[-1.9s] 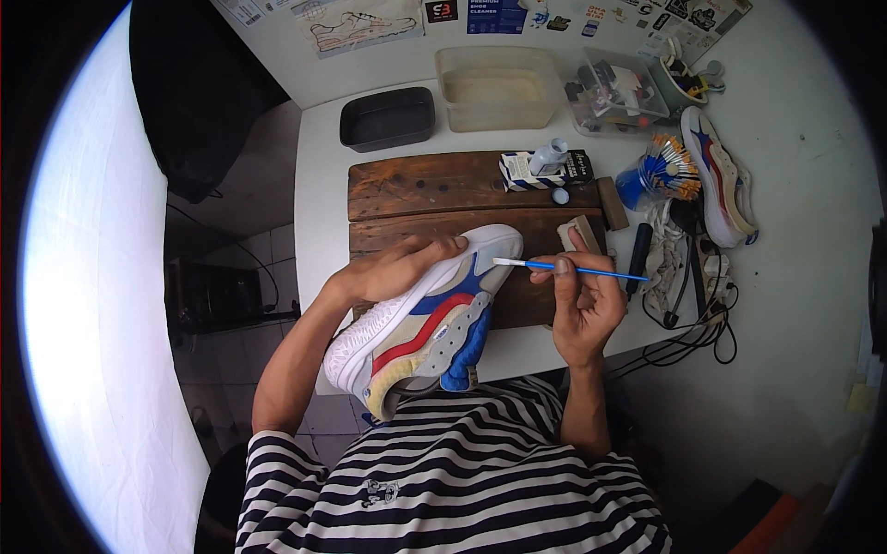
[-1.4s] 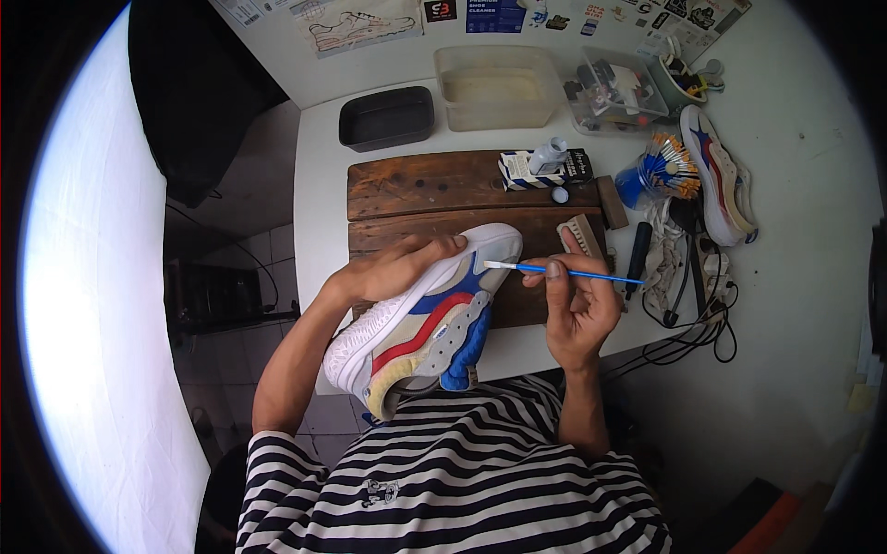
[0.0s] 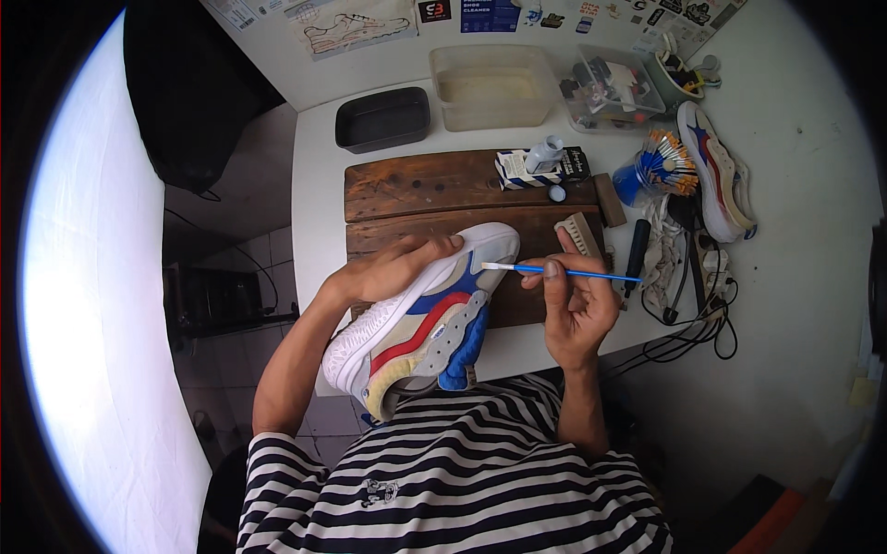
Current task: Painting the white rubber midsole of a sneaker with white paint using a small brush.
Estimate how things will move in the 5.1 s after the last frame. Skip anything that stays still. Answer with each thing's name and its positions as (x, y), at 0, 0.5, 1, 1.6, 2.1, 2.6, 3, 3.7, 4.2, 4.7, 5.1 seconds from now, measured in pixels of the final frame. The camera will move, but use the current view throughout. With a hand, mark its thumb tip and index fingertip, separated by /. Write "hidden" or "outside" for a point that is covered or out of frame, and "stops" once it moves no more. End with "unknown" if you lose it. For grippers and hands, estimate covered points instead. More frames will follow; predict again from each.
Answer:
small blue paintbrush: (561, 271) (624, 144) (576, 123) (596, 127) (603, 145) (578, 244) (564, 252) (571, 253) (567, 257) (556, 261) (556, 265)
right hand: (547, 266)/(551, 265) (609, 142)/(612, 144) (565, 129)/(575, 132) (589, 127)/(593, 126) (595, 148)/(599, 139) (585, 235)/(575, 228) (567, 245)/(558, 244) (564, 250)/(561, 244) (562, 251)/(559, 248) (554, 255)/(551, 252) (554, 259)/(551, 256)

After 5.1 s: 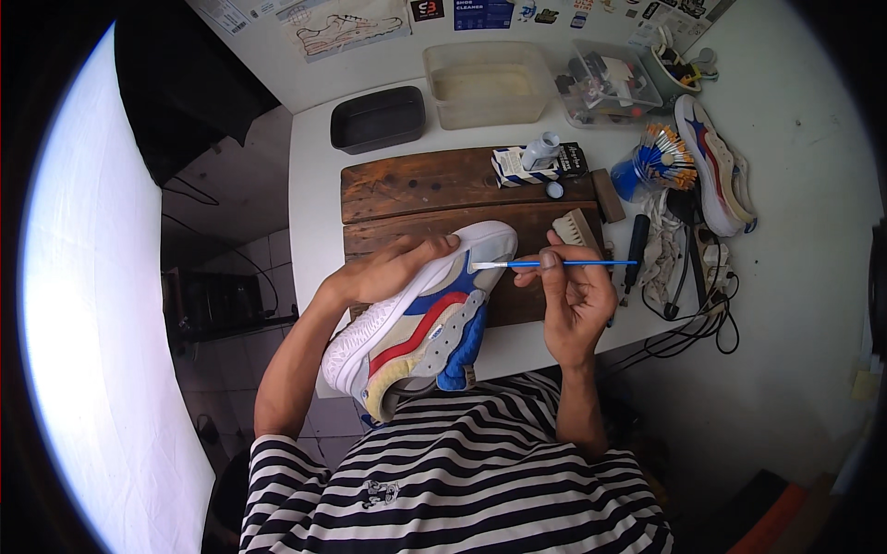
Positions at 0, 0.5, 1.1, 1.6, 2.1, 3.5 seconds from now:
small blue paintbrush: (554, 263) (559, 264) (568, 262) (551, 260) (589, 233) (593, 130)
right hand: (552, 257)/(549, 253) (554, 257)/(552, 255) (556, 257)/(555, 255) (544, 254)/(545, 250) (582, 224)/(581, 220) (586, 132)/(590, 126)

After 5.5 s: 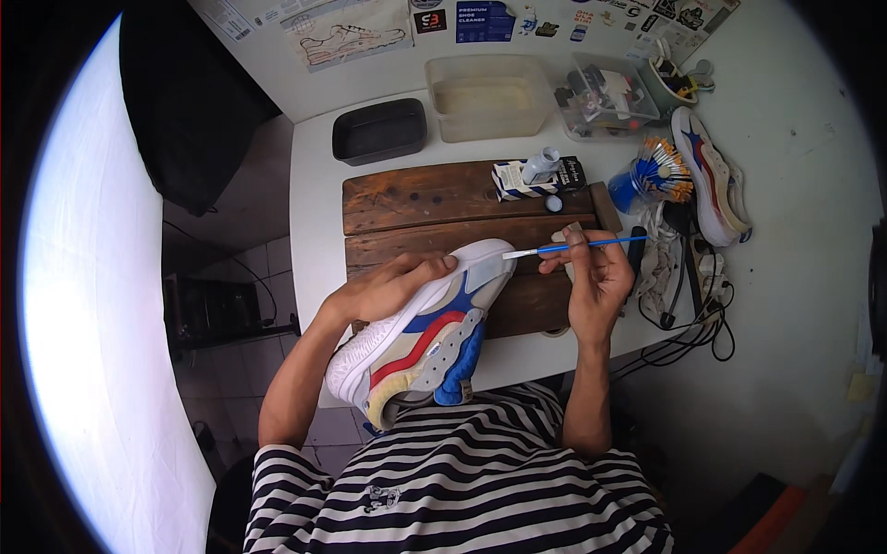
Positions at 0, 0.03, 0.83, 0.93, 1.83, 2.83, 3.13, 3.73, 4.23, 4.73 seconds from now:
small blue paintbrush: (575, 245) (575, 245) (578, 246) (580, 247) (568, 251) (578, 134) (602, 130) (600, 207) (567, 258) (576, 258)
right hand: (572, 236)/(566, 239) (572, 237)/(566, 239) (576, 237)/(572, 240) (577, 237)/(573, 240) (562, 246)/(560, 244) (570, 132)/(578, 136) (593, 126)/(599, 132) (609, 197)/(598, 197) (571, 252)/(562, 247) (577, 253)/(569, 245)

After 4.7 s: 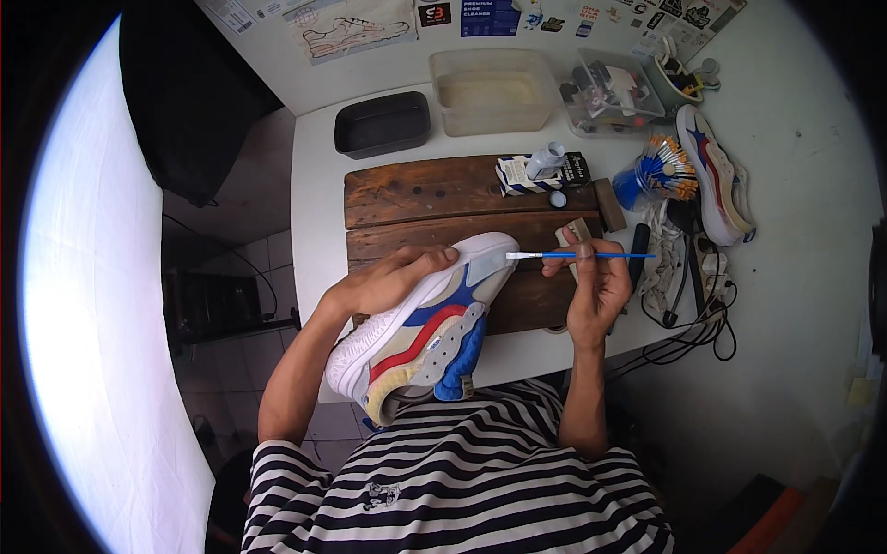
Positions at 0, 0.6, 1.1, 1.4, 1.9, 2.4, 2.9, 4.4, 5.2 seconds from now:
small blue paintbrush: (581, 255) (576, 257) (583, 260) (567, 270) (570, 267) (583, 263) (587, 260) (582, 266) (568, 272)
right hand: (582, 250)/(574, 242) (576, 253)/(570, 239) (584, 252)/(577, 247) (561, 264)/(560, 258) (565, 259)/(563, 256) (573, 256)/(572, 255) (575, 252)/(573, 251) (573, 261)/(571, 256) (561, 269)/(560, 263)

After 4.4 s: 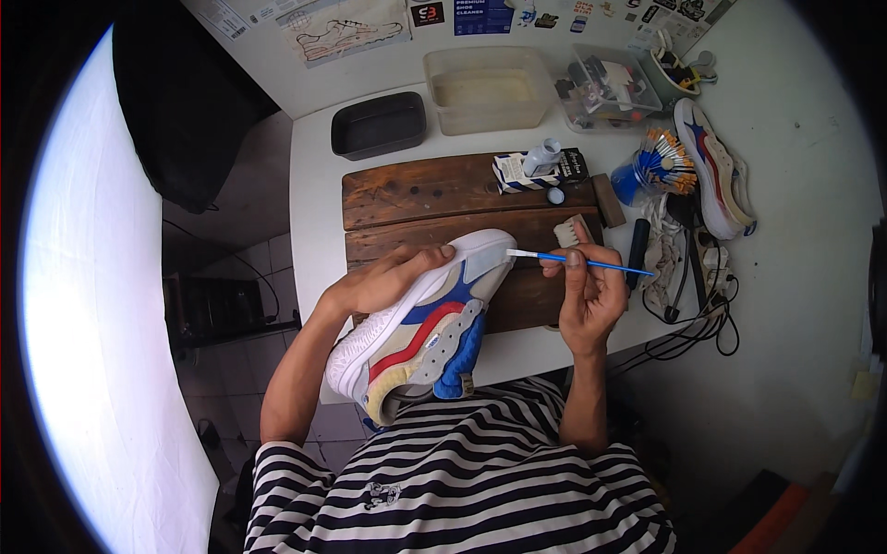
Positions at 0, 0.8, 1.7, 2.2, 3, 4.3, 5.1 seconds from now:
small blue paintbrush: (581, 262) (567, 269) (599, 116) (574, 115) (601, 118) (571, 258) (580, 256)
right hand: (571, 257)/(570, 252) (560, 265)/(558, 260) (584, 116)/(593, 119) (563, 119)/(572, 123) (592, 113)/(597, 118) (569, 255)/(566, 240) (578, 251)/(573, 247)

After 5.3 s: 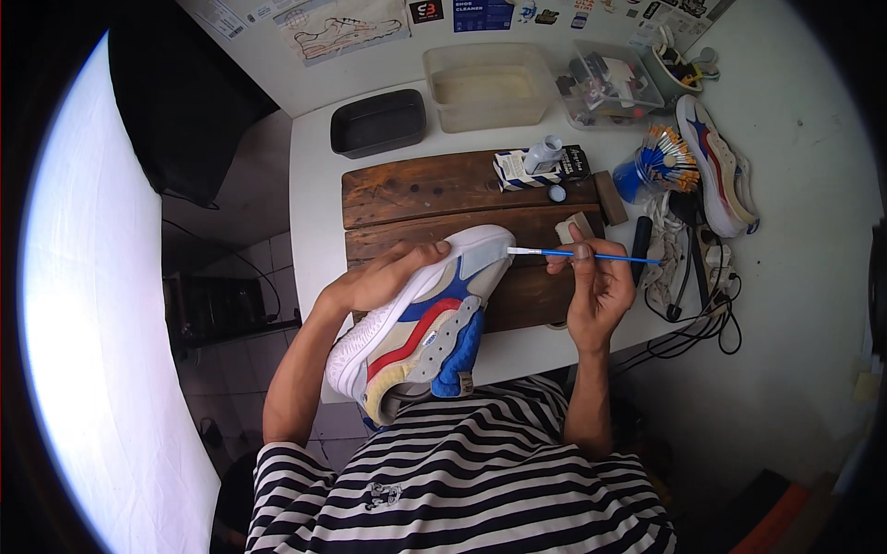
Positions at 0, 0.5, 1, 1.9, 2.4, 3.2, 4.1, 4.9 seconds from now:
right hand: (580, 249)/(575, 245) (570, 256)/(567, 250) (571, 254)/(569, 251) (566, 259)/(565, 254) (579, 261)/(576, 249) (574, 249)/(572, 241) (560, 261)/(564, 251) (560, 252)/(564, 243)

